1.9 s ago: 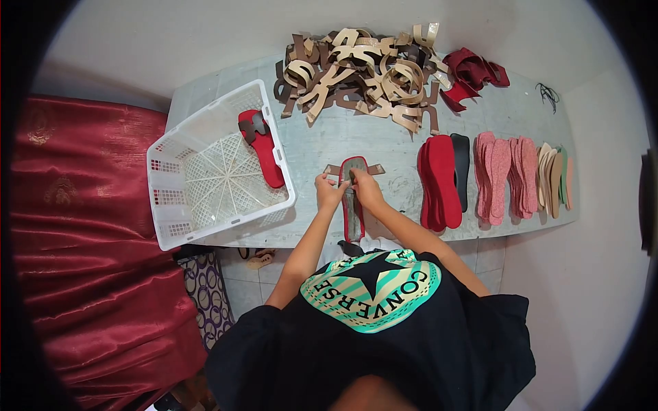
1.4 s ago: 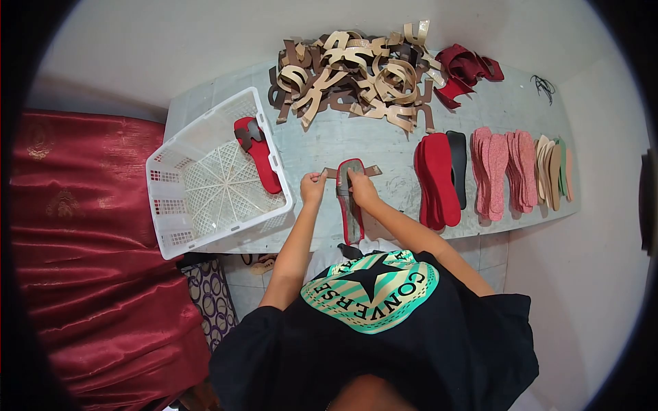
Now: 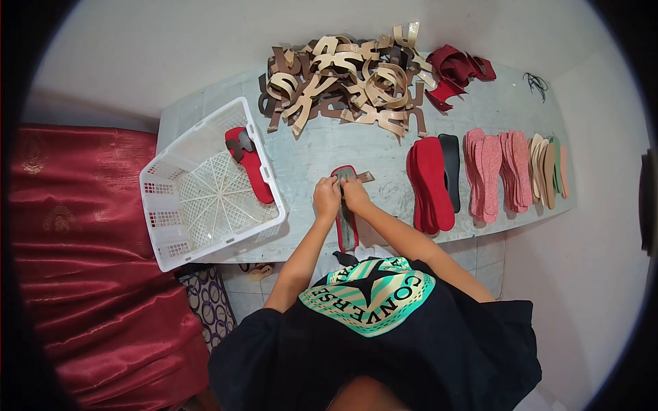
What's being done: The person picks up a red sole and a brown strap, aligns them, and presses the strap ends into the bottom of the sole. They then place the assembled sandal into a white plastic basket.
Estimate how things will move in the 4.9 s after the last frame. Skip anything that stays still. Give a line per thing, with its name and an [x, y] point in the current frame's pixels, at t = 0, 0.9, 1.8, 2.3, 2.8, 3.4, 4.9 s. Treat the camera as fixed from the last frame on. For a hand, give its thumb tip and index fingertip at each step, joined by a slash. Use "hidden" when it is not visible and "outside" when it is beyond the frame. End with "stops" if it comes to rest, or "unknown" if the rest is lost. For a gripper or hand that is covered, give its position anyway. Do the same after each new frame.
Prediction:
left hand: [336, 181]/[335, 179] [339, 194]/[339, 180] stops
right hand: [344, 193]/[342, 183] [345, 197]/[345, 176] [345, 197]/[341, 182] [345, 197]/[343, 182] [374, 172]/[378, 168] [365, 173]/[369, 175] [357, 175]/[365, 179]

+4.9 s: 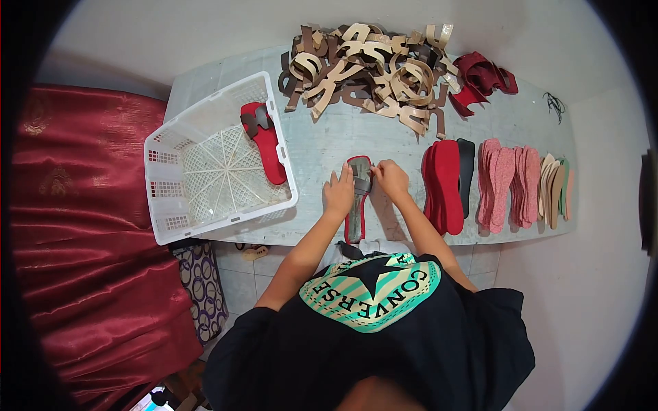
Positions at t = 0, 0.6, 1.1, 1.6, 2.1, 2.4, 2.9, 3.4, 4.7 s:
left hand: [352, 183]/[349, 168] [352, 184]/[349, 168] [353, 184]/[349, 168] [353, 184]/[349, 168] [352, 185]/[349, 169] [352, 186]/[348, 172] [352, 186]/[348, 173] [350, 183]/[338, 180] [349, 186]/[345, 184]
right hand: [373, 167]/[380, 172] [358, 172]/[365, 170] [360, 177]/[366, 173] [364, 174]/[370, 176] [360, 174]/[371, 171] [361, 173]/[360, 154] [362, 175]/[355, 165] stops

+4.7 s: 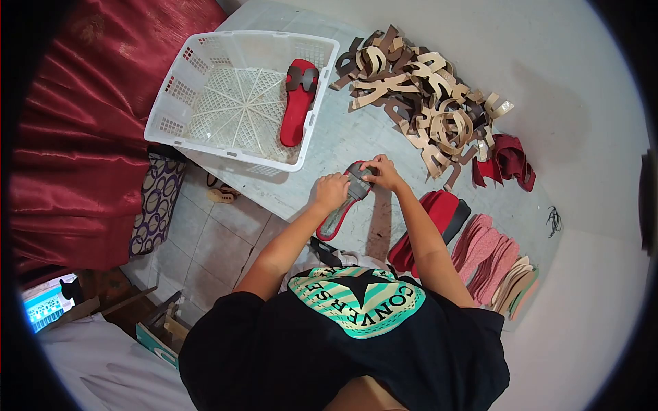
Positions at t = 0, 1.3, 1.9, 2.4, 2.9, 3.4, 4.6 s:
red sandal sole: [344, 199] [344, 199] [345, 199] [343, 198] [343, 198] [343, 198] [329, 190]
left hand: [349, 184]/[346, 180] [348, 187]/[349, 180] [350, 195]/[349, 182] [351, 192]/[351, 184] [350, 192]/[350, 182] [358, 202]/[350, 182] [340, 200]/[342, 177]

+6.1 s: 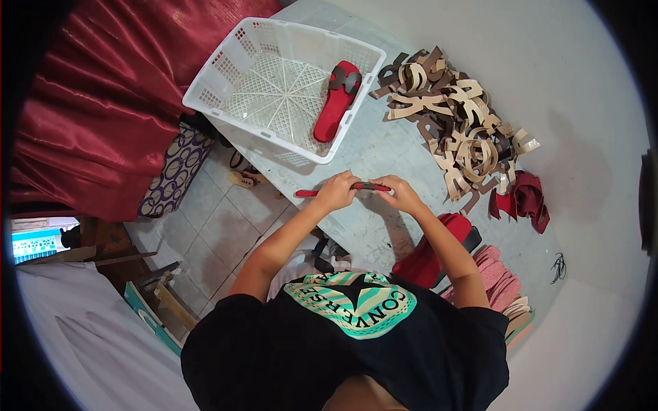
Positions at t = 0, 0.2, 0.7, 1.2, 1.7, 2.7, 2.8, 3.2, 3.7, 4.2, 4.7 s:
red sandal sole: [344, 189] [342, 193] [337, 195] [318, 192] [299, 169] [329, 86] [340, 92] [345, 98] [352, 105] stops
brown H-shaped strap: [364, 186] [360, 189] [350, 185] [332, 176] [314, 152] [336, 62] [345, 68] [353, 79] [359, 86] stops
left hand: [353, 190]/[359, 181] [351, 194]/[357, 184] [347, 191]/[350, 180] [331, 180]/[337, 161] [315, 156]/[319, 127] [335, 62]/[324, 53] [343, 68]/[332, 59] [351, 80]/[341, 71] [357, 87]/[346, 77] stops
right hand: [380, 192]/[374, 181] [372, 197]/[368, 184] [365, 192]/[360, 177] [345, 181]/[341, 168] [329, 155]/[323, 140] [370, 86]/[380, 70] [357, 107]/[362, 93] [323, 139]/[329, 123] [331, 145]/[342, 135] [332, 133]/[344, 123] [334, 135]/[343, 121]

